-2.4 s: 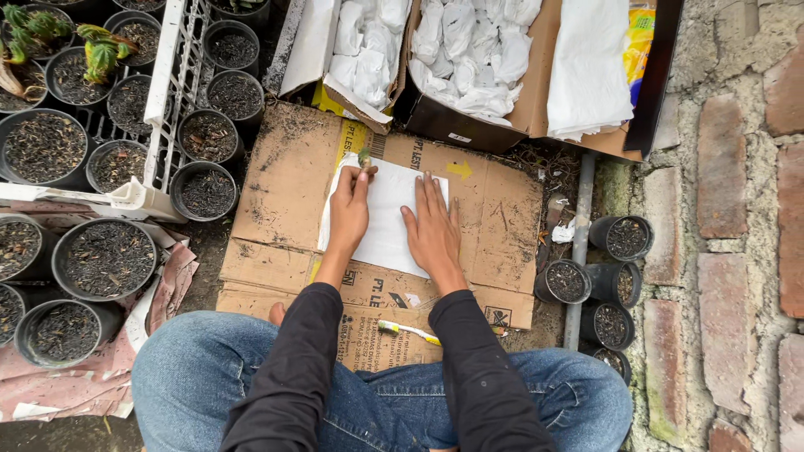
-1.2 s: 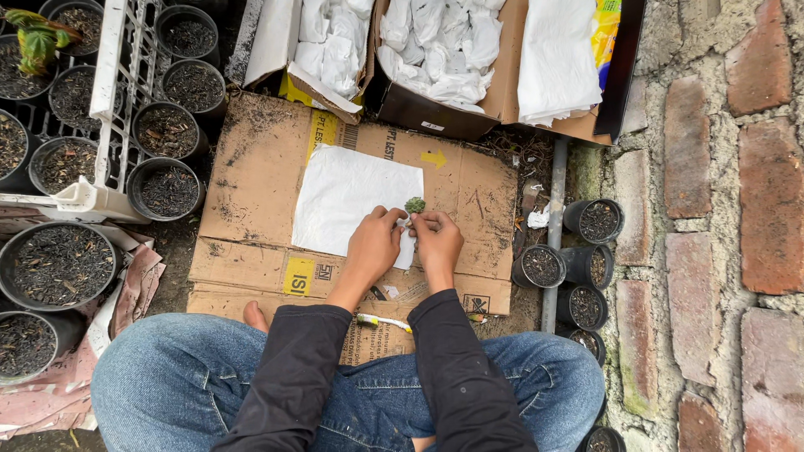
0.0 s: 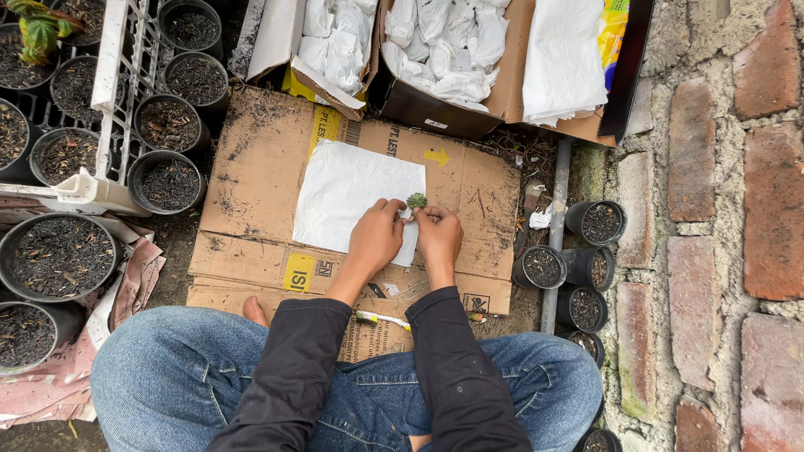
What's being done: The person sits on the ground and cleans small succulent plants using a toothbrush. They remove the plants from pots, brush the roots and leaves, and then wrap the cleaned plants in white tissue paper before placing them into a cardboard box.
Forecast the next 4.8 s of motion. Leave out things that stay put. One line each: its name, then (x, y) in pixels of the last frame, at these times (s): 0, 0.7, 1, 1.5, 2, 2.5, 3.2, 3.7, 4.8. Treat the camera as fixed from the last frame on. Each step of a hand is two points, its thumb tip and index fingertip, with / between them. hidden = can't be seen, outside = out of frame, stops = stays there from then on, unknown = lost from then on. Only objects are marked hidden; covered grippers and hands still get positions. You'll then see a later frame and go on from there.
left hand: (402, 219)/(403, 208) (409, 231)/(412, 216) (416, 229)/(410, 211) (415, 226)/(412, 222) (413, 231)/(408, 226) (413, 230)/(408, 227) (414, 233)/(408, 225) (338, 197)/(307, 173) (411, 180)/(422, 176)
right hand: (417, 212)/(419, 217) (425, 190)/(428, 192) (427, 189)/(428, 193) (427, 190)/(427, 193) (428, 189)/(428, 192) (425, 201)/(434, 188) (414, 213)/(427, 217) (413, 214)/(421, 218) (416, 216)/(421, 214)

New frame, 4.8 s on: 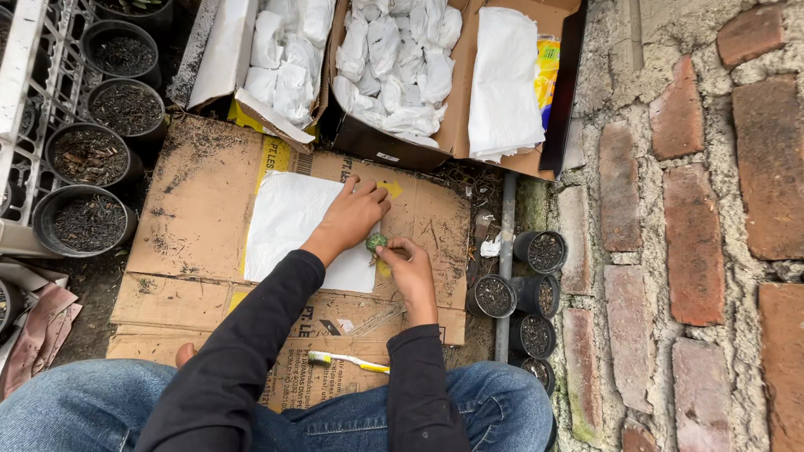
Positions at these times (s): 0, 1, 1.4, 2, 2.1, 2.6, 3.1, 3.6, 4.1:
white tissue sheet: (308, 230) (334, 237) stops
left hand: (370, 211)/(382, 208) (343, 253)/(349, 227) (353, 266)/(362, 244) (355, 259)/(367, 241) (361, 256)/(366, 242) (374, 245)/(369, 244) (369, 252)/(364, 242) (369, 250)/(366, 239) (369, 250)/(368, 247)
right hand: (376, 249)/(380, 247) (388, 242)/(396, 239) (384, 245)/(394, 243) (386, 245)/(390, 235) (387, 246)/(386, 233) (386, 248)/(387, 235) (391, 244)/(390, 233) (382, 241)/(384, 246) (374, 246)/(383, 250)

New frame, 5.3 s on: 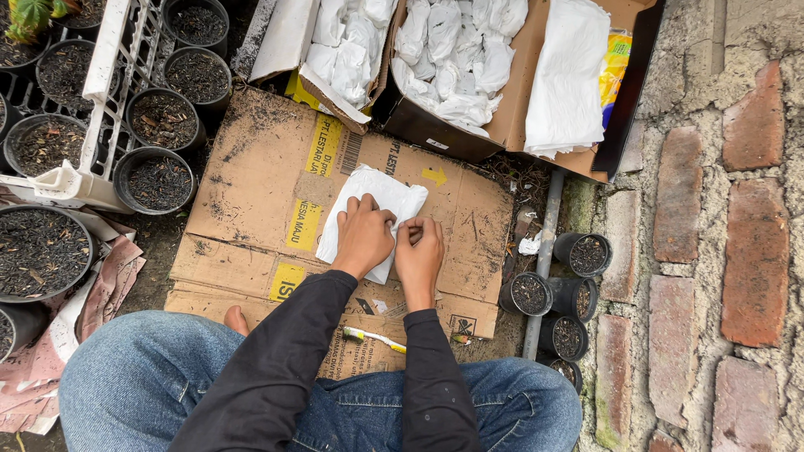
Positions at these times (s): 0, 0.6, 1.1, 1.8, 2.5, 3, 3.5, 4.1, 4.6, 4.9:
white tissue sheet: (373, 218) (371, 219) (367, 218) (371, 218) (383, 253) (376, 304) (382, 310) (390, 297) (367, 312) (376, 317)
left hand: (387, 224)/(391, 224) (384, 224)/(374, 218) (373, 263)/(362, 264) (363, 237)/(345, 220) (376, 192)/(374, 198) (315, 276)/(351, 259) (361, 284)/(377, 273) (371, 290)/(394, 288) (396, 302)/(400, 286) (396, 323)/(393, 304)
right hand: (403, 228)/(408, 228) (402, 229)/(407, 233) (389, 224)/(397, 235) (391, 224)/(400, 231) (399, 257)/(397, 241) (422, 308)/(426, 292) (412, 308)/(419, 300) (412, 310)/(426, 310) (405, 334)/(391, 314) (416, 318)/(415, 282)

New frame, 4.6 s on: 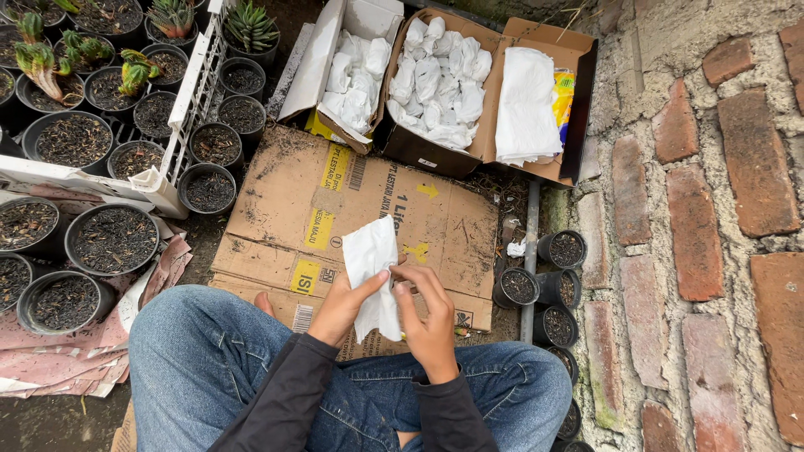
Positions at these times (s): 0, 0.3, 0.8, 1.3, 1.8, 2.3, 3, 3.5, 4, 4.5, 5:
white tissue sheet: (372, 276) (380, 288) (406, 293) (396, 303) (402, 295) (387, 278) (396, 297) (385, 300) (401, 309) (406, 292) (403, 312)
left hand: (395, 266)/(398, 260) (397, 292)/(394, 280) (397, 322)/(396, 295) (395, 280)/(401, 295) (396, 286)/(407, 273) (397, 293)/(398, 266) (389, 294)/(386, 252) (395, 298)/(414, 306) (405, 311)/(419, 321) (409, 303)/(406, 273) (407, 313)/(414, 291)
right hand: (401, 282)/(390, 267) (411, 274)/(411, 255) (420, 278)/(421, 267) (414, 289)/(415, 274) (405, 279)/(414, 277) (414, 280)/(406, 269) (395, 284)/(397, 275) (421, 301)/(407, 273) (414, 306)/(404, 284) (410, 278)/(410, 264) (409, 285)/(401, 269)

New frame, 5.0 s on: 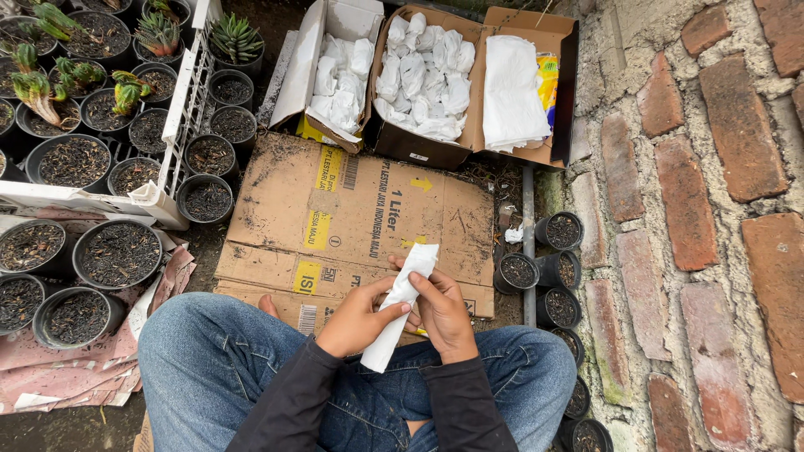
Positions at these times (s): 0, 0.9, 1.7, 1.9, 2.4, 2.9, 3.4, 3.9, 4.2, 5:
white tissue sheet: (401, 304) (359, 313) (353, 292) (369, 281) (395, 285) (392, 283) (375, 284) (373, 261) (397, 267) (403, 326)
left hand: (406, 305)/(412, 283) (394, 301)/(403, 279) (362, 265)/(366, 251) (383, 276)/(386, 266) (391, 300)/(406, 278) (404, 296)/(410, 280) (393, 295)/(399, 275) (377, 282)/(384, 244) (403, 292)/(412, 256) (389, 313)/(389, 302)
right hand: (403, 276)/(395, 261) (393, 302)/(375, 268) (379, 308)/(352, 306) (381, 298)/(379, 299) (400, 281)/(418, 274) (416, 274)/(423, 278) (394, 282)/(385, 266) (422, 270)/(413, 257) (413, 277)/(420, 255) (399, 306)/(395, 290)

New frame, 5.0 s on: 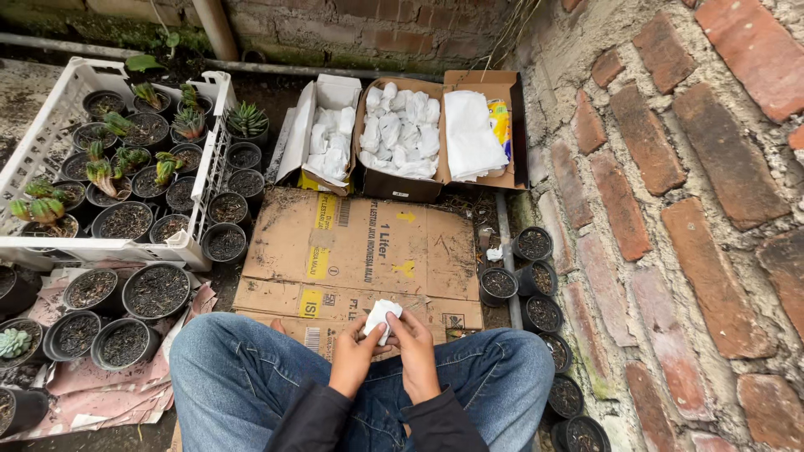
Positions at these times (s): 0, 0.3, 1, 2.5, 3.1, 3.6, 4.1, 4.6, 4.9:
white tissue sheet: (382, 320) (383, 318) (355, 208) (333, 110) (315, 102) stops
left hand: (383, 327)/(384, 318) (382, 335)/(374, 313) (357, 229)/(351, 221) (329, 131)/(332, 118) (323, 157)/(327, 137) (327, 289)/(335, 283) (343, 339)/(354, 321) (254, 323)/(264, 309) (171, 281)/(172, 264)
right hand: (389, 316)/(387, 305) (389, 317)/(384, 306) (361, 213)/(371, 208) (337, 116)/(342, 108) (339, 159)/(335, 155) (376, 301)/(371, 296) (371, 346)/(366, 339) (285, 314)/(280, 304) (180, 268)/(176, 254)

